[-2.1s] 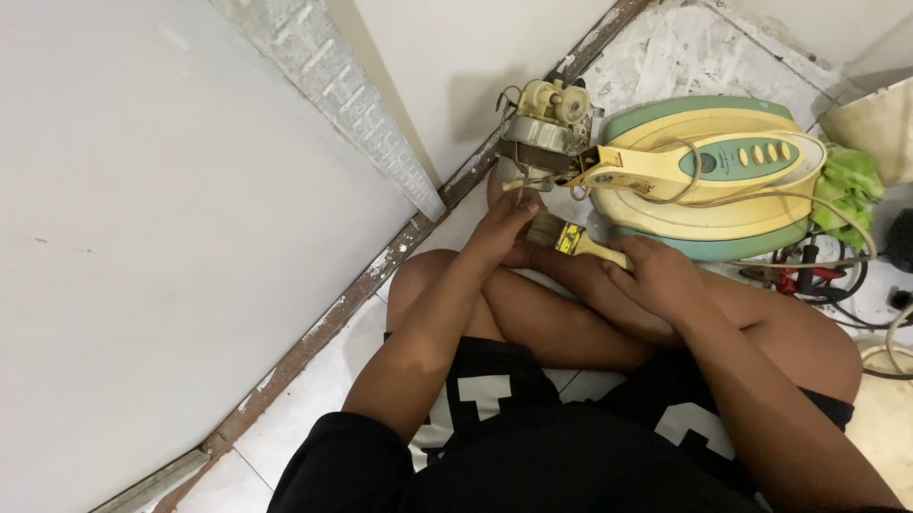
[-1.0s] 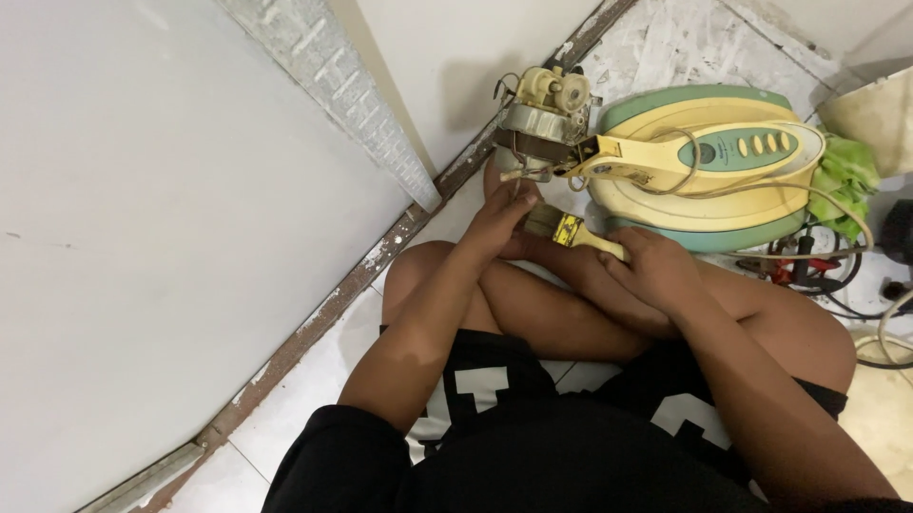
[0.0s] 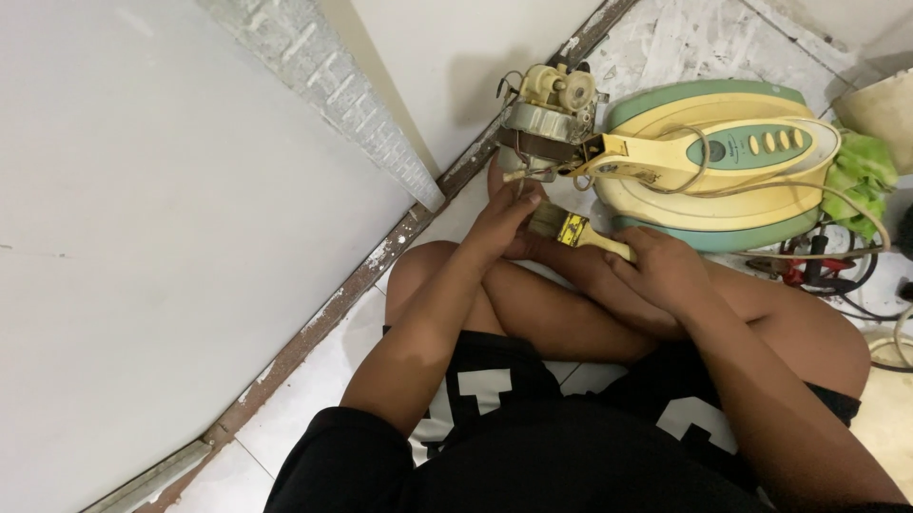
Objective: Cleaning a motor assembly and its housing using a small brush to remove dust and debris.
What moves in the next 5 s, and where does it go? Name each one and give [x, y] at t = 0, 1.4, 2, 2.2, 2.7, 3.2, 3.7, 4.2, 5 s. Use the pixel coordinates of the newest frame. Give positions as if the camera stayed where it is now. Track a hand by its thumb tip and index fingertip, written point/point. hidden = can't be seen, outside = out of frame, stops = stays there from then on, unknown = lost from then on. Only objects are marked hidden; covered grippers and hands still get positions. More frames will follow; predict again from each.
small paintbrush with yellow handle: [581, 232] [579, 233] [582, 232] [582, 232] [583, 231] [584, 232] [583, 233] [597, 219] [626, 196]
right hand: [611, 257]/[620, 241] [612, 257]/[619, 241] [614, 255]/[619, 240] [614, 255]/[617, 238] [619, 256]/[623, 238] [619, 256]/[621, 239] [618, 259]/[622, 242] [626, 249]/[632, 230] [643, 231]/[652, 216]

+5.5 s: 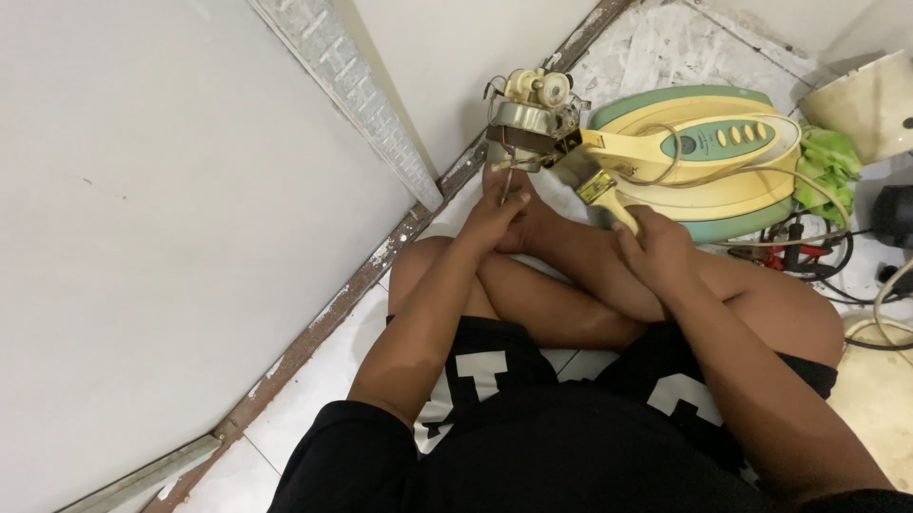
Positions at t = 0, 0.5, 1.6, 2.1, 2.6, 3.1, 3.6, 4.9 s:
small paintbrush with yellow handle: [602, 192] [598, 196] [582, 206] stops
right hand: [621, 223]/[628, 211] [618, 226]/[620, 213] [610, 233]/[614, 221] stops

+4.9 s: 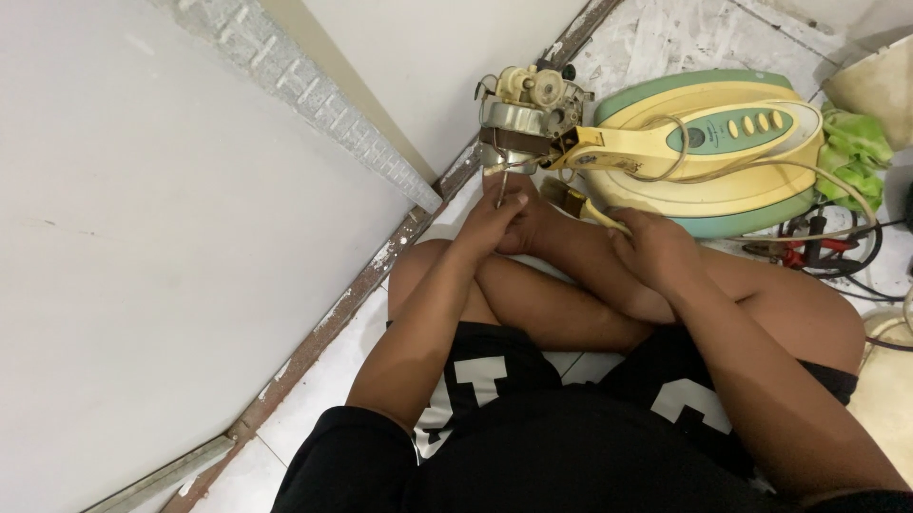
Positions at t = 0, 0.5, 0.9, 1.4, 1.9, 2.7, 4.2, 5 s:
small paintbrush with yellow handle: [582, 208] [582, 208] [582, 209] [581, 209] [582, 208] [580, 209] [583, 209] [619, 225]
left hand: [539, 190]/[510, 184] [538, 191]/[510, 184] [536, 192]/[513, 186] [536, 188]/[511, 183] [538, 188]/[512, 183] [537, 190]/[506, 184] [533, 191]/[507, 184] [519, 202]/[516, 187]
right hand: [617, 232]/[616, 217] [616, 232]/[616, 217] [614, 234]/[614, 217] [612, 237]/[616, 218] [611, 235]/[616, 217] [610, 238]/[616, 217] [612, 239]/[616, 217] [667, 302]/[640, 232]

